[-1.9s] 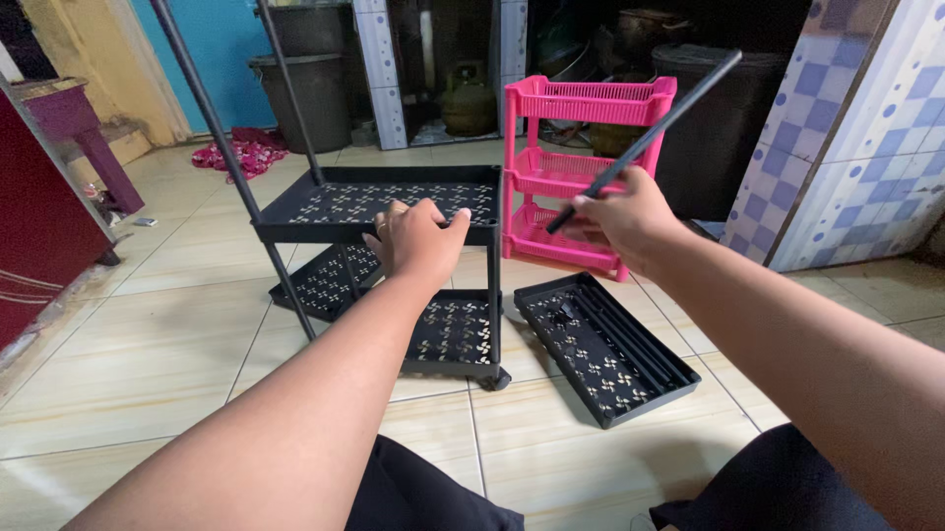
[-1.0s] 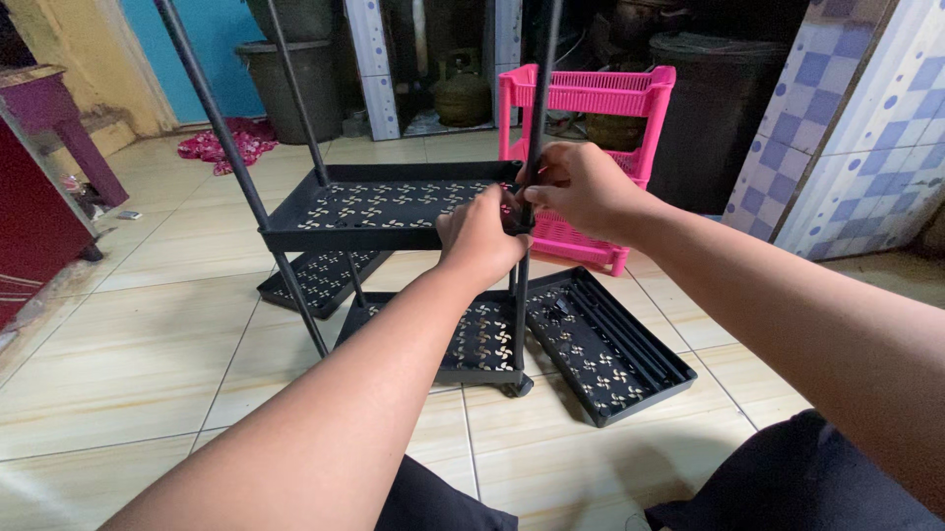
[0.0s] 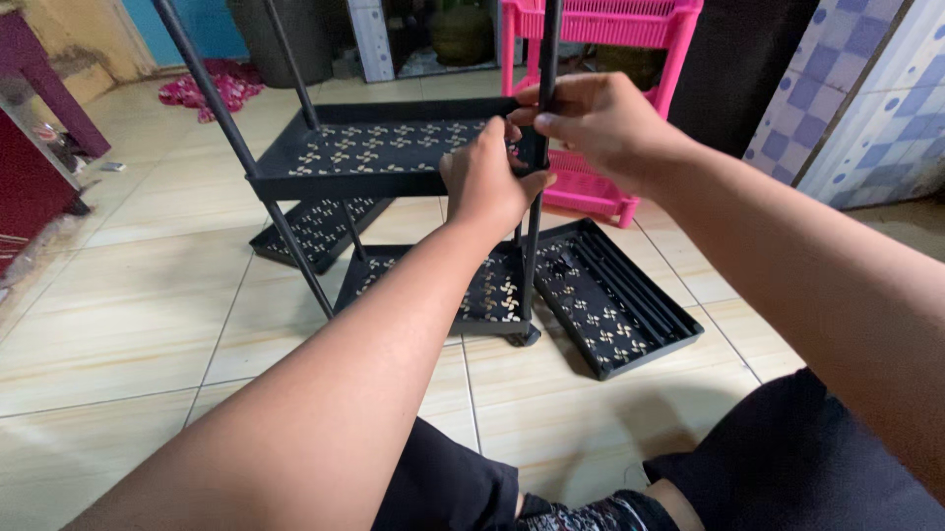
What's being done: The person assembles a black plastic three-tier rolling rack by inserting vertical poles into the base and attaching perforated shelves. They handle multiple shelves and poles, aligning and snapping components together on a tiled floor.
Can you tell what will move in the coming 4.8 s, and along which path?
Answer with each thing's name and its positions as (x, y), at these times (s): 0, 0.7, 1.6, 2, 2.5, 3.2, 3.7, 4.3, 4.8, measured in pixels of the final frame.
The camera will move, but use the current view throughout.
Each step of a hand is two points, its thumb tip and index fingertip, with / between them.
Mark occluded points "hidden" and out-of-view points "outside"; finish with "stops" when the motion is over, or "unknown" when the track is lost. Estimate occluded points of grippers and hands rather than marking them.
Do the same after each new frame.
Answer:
black wheeled rack: (399, 192) (405, 181) (401, 184) (395, 181) (390, 170) (396, 170) (392, 167) stops
black pole: (549, 66) (552, 98) (555, 76) (557, 68) (548, 67) (539, 73) stops
left hand: (553, 179)/(515, 139) (557, 164)/(521, 129) (546, 173)/(520, 141) (571, 70)/(538, 60) (565, 30)/(553, 19) (561, 41)/(531, 41) (554, 51)/(554, 32) (547, 91)/(533, 68) (548, 112)/(528, 87)
right hand: (537, 121)/(521, 102) (544, 127)/(528, 117) (542, 143)/(537, 129) (539, 144)/(527, 128) (528, 145)/(530, 134) (512, 161)/(513, 152) (510, 168)/(514, 158) (508, 166)/(516, 158) (506, 164)/(515, 151)

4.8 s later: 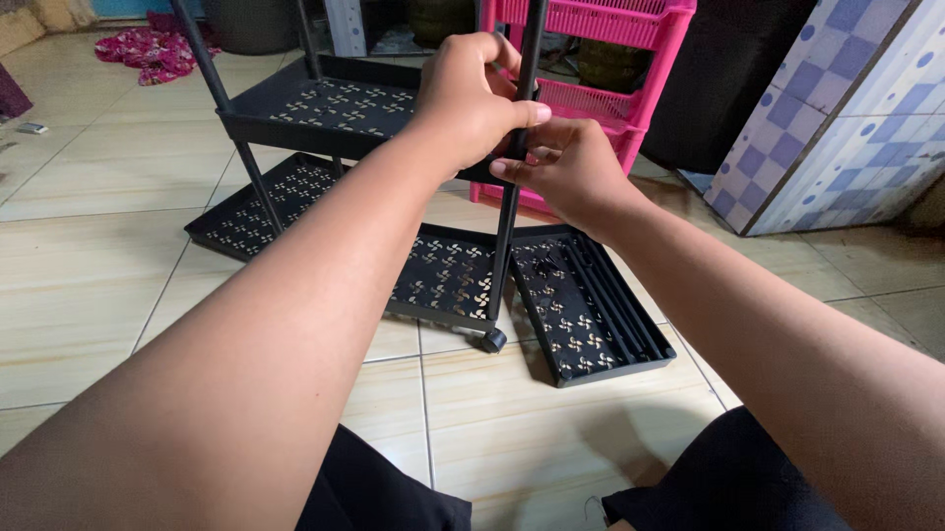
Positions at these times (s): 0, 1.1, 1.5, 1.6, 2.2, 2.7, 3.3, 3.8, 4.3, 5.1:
black wheeled rack: (362, 150) (359, 153) (363, 157) (359, 155) (366, 155) (366, 150) (392, 175) stops
black pole: (530, 62) (534, 64) (535, 68) (531, 67) (535, 73) (533, 67) (233, 38) stops
left hand: (542, 112)/(521, 82) (531, 118)/(522, 78) (551, 90)/(523, 64) (545, 87)/(525, 57) (558, 67)/(546, 45) (553, 77)/(540, 62) (623, 151)/(609, 150) (593, 313)/(602, 321) (602, 312)/(612, 326) (620, 262)/(608, 259)
right hand: (494, 166)/(504, 152) (501, 167)/(503, 152) (501, 166)/(500, 150) (499, 169)/(504, 152) (511, 147)/(527, 135) (506, 150)/(525, 137) (608, 224)/(606, 215) (622, 324)/(631, 331) (610, 334)/(618, 332) (616, 313)/(637, 317)

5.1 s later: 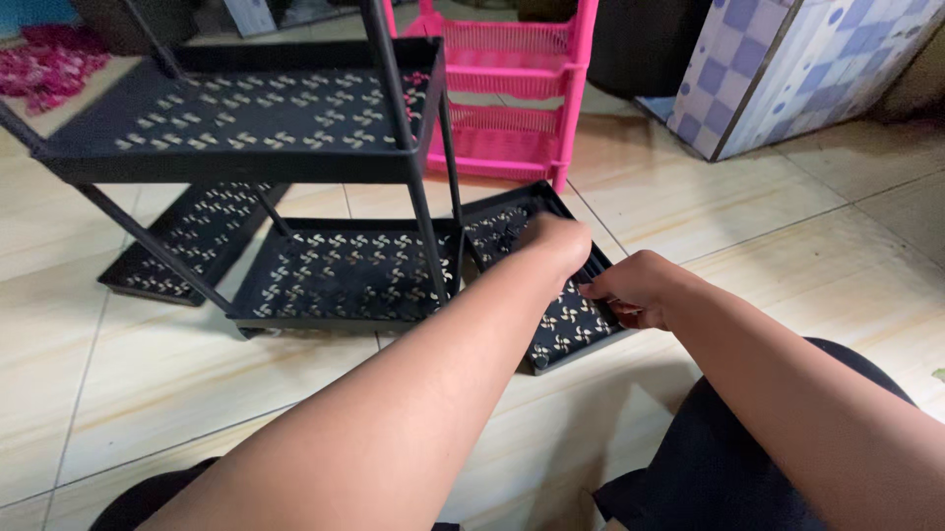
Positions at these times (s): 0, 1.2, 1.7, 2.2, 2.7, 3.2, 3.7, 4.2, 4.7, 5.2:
black wheeled rack: (295, 174) (309, 186) (292, 187) (304, 190) (302, 194) (303, 192) (285, 191) (308, 196) stops
black pole: (579, 277) outside outside outside outside outside outside (325, 5) (320, 13) (326, 15)
left hand: (573, 233)/(562, 231) (272, 63)/(284, 106) (292, 10)/(298, 25) (283, 50)/(325, 73) (290, 75)/(323, 70) (287, 82)/(323, 74) (346, 24)/(317, 17) (252, 27)/(296, 87) (281, 93)/(317, 98) (286, 92)/(319, 88)
right hand: (579, 290)/(602, 292) (443, 43)/outside (346, 96)/(329, 62) (350, 98)/(326, 82) (344, 97)/(323, 82) (355, 101)/(339, 89) (330, 129)/(329, 99) (345, 146)/(345, 128) (335, 136)/(335, 118) (339, 144)/(328, 118)

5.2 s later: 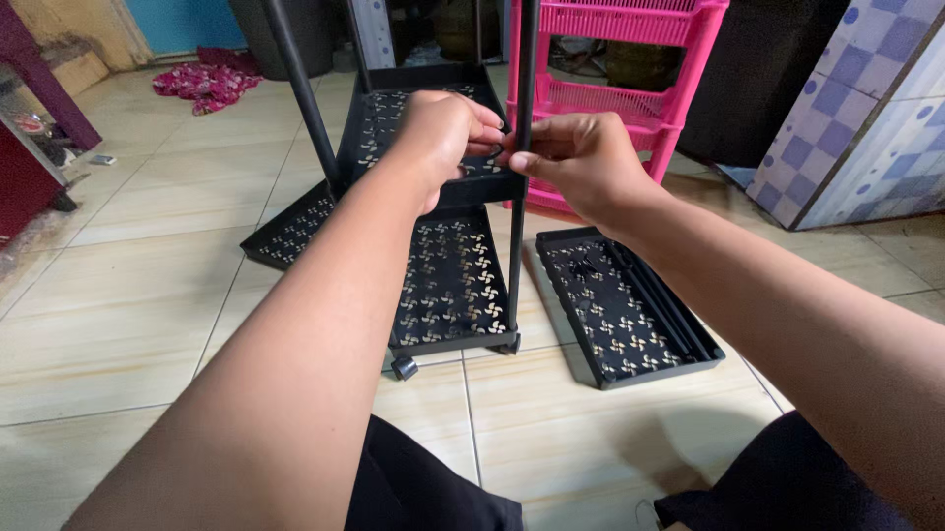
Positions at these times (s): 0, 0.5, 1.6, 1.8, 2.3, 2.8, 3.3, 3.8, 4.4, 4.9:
black wheeled rack: (428, 207) (423, 207) (438, 209) (438, 211) (439, 210) (438, 208) (440, 209) (438, 205) (439, 205) (456, 185)
left hand: (480, 124)/(498, 124) (546, 91)/(526, 84) (513, 197)/(491, 174) (512, 195)/(478, 144) (512, 190)/(480, 139) (511, 193)/(479, 140) (513, 195)/(480, 139) (544, 146)/(513, 112) (539, 85)/(535, 66) (532, 126)/(509, 119)

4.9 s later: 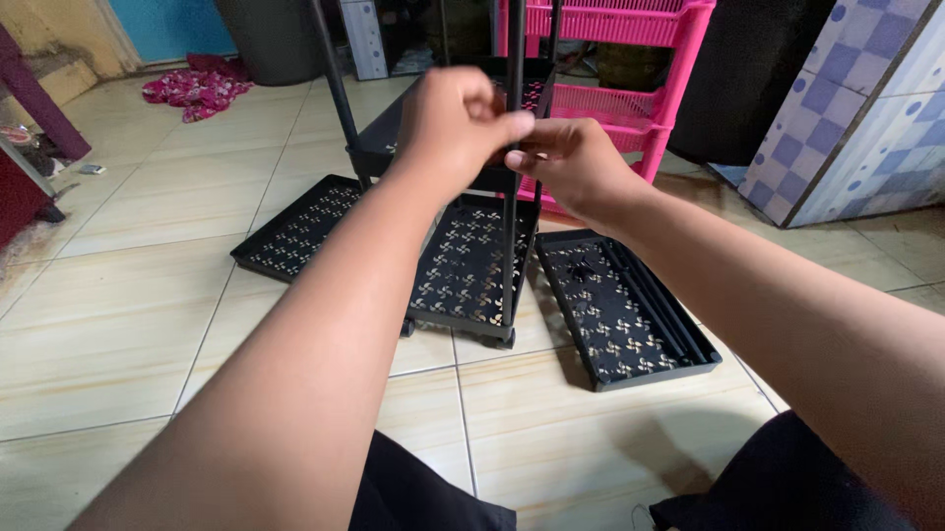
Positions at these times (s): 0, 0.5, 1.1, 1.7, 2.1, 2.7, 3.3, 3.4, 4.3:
black wheeled rack: (450, 184) (450, 191) (475, 171) (468, 180) stops
black pole: (515, 74) (528, 77) (580, 71) (558, 92) stops
black perforated shelf tray: (623, 308) (623, 308) (623, 308) (609, 306) (607, 323) (572, 381) (592, 385) (592, 389) (551, 400)
bunch of black poles: (660, 302) (660, 302) (660, 302) (660, 302) (660, 302) (603, 384) (619, 383) (621, 386) (682, 312)
left hand: (523, 125)/(500, 118) (495, 178)/(487, 167) (461, 178)/(464, 166) (433, 288)/(419, 284) (516, 361)/(502, 357) (481, 407)/(488, 425) (507, 420)/(502, 424) (509, 418)/(505, 411) (470, 334)/(469, 313)
right hand: (510, 162)/(498, 144) (519, 159)/(522, 142) (565, 135)/(579, 130) (570, 333)/(576, 328) (545, 425)/(556, 393) (612, 367)/(622, 370) (595, 382)/(656, 339) (594, 380)/(648, 339) (658, 310)/(671, 289)

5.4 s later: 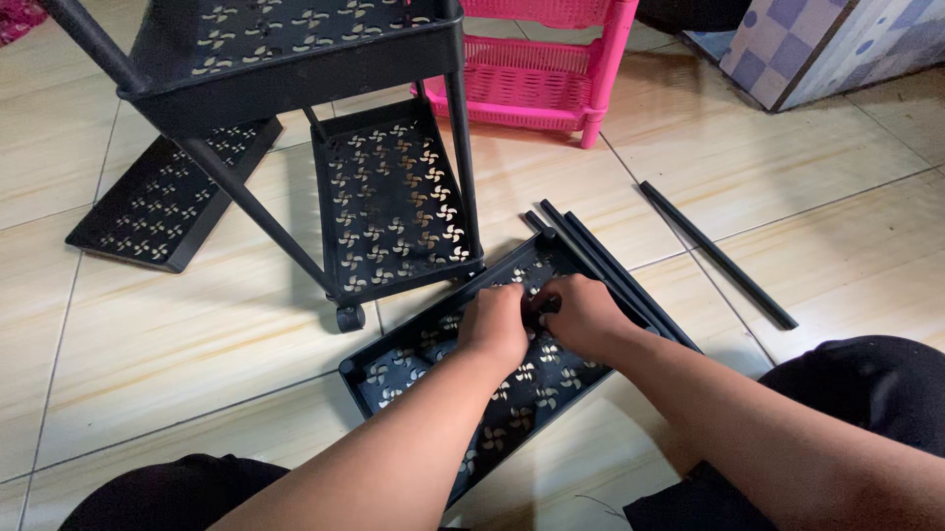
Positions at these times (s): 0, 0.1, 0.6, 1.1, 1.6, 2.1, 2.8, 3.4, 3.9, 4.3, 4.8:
black perforated shelf tray: (505, 369) (505, 369) (505, 369) (505, 369) (505, 369) (505, 369) (505, 369) (526, 349) (587, 298) (626, 257) (732, 87)
small black plastic clips: (537, 308) (536, 307) (553, 277) (547, 311) (614, 234) (684, 228) (675, 257) (694, 274) stops
left hand: (518, 322)/(520, 307) (521, 328)/(519, 310) (543, 259)/(530, 258) (511, 308)/(505, 305) (589, 239)/(583, 243) (656, 233)/(660, 239) (638, 231)/(646, 239) (541, 214)/(538, 205) (506, 237)/(451, 229) (506, 230)/(489, 257) (564, 11)/(554, 102)
right hand: (543, 323)/(533, 306) (549, 324)/(538, 308) (562, 318)/(549, 308) (569, 310)/(556, 303) (621, 237)/(615, 224) (685, 227)/(663, 216) (681, 247)/(668, 237) (655, 309)/(661, 310) (764, 206)/(754, 203) (853, 68)/(826, 85) outside/(919, 216)

